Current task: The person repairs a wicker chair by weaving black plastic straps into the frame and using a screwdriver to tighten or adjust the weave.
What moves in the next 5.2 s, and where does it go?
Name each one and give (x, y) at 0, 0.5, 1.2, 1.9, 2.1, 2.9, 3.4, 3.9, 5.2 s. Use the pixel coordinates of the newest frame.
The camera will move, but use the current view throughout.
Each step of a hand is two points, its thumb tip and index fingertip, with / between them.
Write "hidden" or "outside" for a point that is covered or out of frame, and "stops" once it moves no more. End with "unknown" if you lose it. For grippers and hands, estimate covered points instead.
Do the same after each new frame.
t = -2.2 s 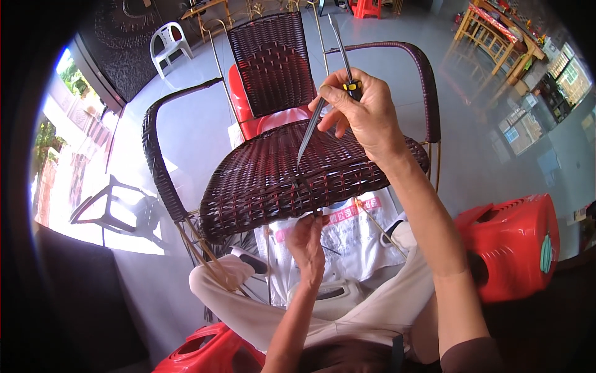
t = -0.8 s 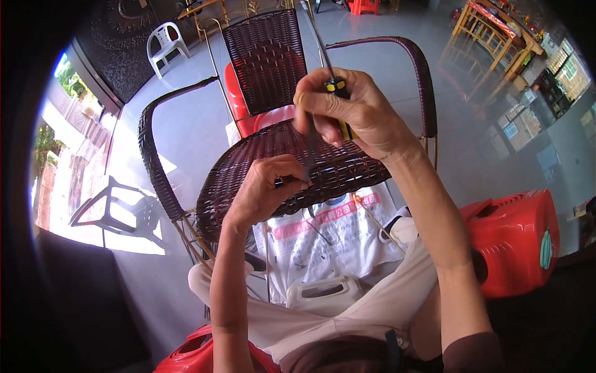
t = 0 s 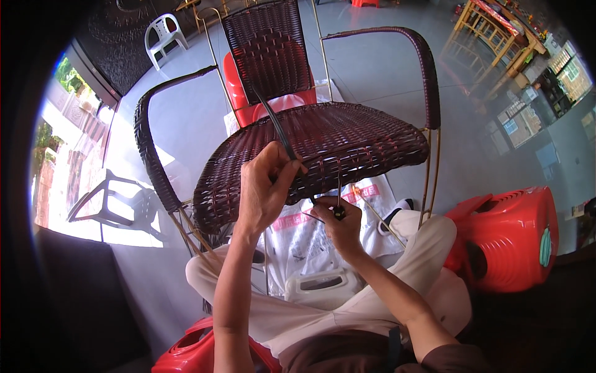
screwdriver with black and yellow handle: (339, 205) (328, 211) (326, 211) (364, 206) (352, 195) (329, 193) (328, 194) (324, 192) (330, 200)
black plastic strap: (287, 145) (282, 148) (293, 146) (238, 117) (289, 169) (307, 228) (309, 210) (314, 230) (303, 187)
left hand: (293, 164)/(286, 169) (292, 160)/(287, 167) (299, 156)/(292, 165) (232, 96)/(255, 106) (274, 179)/(293, 195) (302, 264)/(315, 271) (298, 223)/(310, 232) (299, 177)/(307, 188) (307, 182)/(313, 191)
right hand: (316, 208)/(316, 203) (307, 208)/(306, 203) (308, 213)/(308, 211) (344, 210)/(344, 194) (351, 207)/(346, 181) (351, 216)/(337, 193) (342, 218)/(333, 194) (338, 217)/(332, 194) (338, 219)/(332, 206)

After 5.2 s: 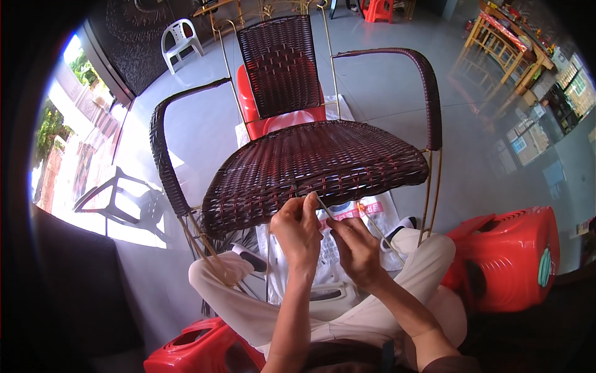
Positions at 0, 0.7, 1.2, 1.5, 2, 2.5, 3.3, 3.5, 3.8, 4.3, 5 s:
screwdriver with black and yellow handle: (331, 215) (328, 212) (336, 182) (314, 172) (310, 140) (300, 83) (354, 102) (363, 212) (341, 223) (339, 228) (332, 233)
black plastic strap: (305, 201) (304, 197) (306, 194) (307, 193) (312, 196) (305, 162) (295, 147) (300, 161) (298, 167) (302, 170) (306, 181)
left hand: (310, 197)/(315, 206) (312, 203)/(295, 200) (313, 198)/(298, 198) (313, 197)/(298, 197) (319, 227)/(307, 206) (312, 209)/(301, 184) (307, 158)/(305, 170) (301, 144)/(308, 161) (291, 140)/(301, 159) (298, 131)/(306, 153) (298, 132)/(307, 151)
right hand: (337, 233)/(332, 221) (336, 233)/(336, 219) (337, 189)/(338, 179) (313, 182)/(315, 172) (302, 149)/(307, 151) (290, 94)/(292, 98) (328, 107)/(325, 111) (339, 210)/(338, 204) (321, 224)/(322, 213) (320, 229)/(321, 229) (314, 235)/(314, 237)

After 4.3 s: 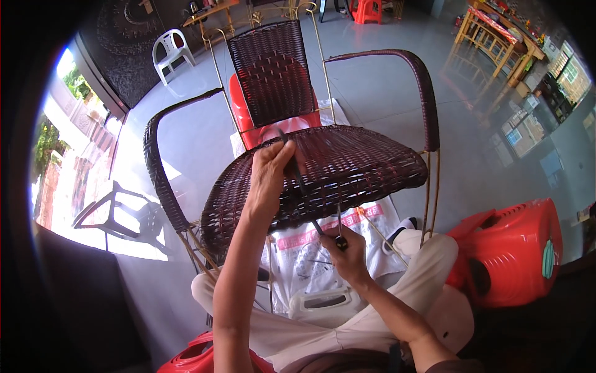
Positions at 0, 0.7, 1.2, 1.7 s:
screwdriver with black and yellow handle: (340, 236) (333, 241) (352, 251) (419, 232)
black plastic strap: (300, 179) (304, 190) (304, 193) (296, 169)
left hand: (294, 141)/(302, 162) (293, 141)/(303, 161) (296, 146)/(303, 166) (249, 137)/(256, 138)
right hand: (321, 238)/(322, 237) (316, 244)/(316, 245) (337, 246)/(339, 236) (405, 224)/(407, 214)

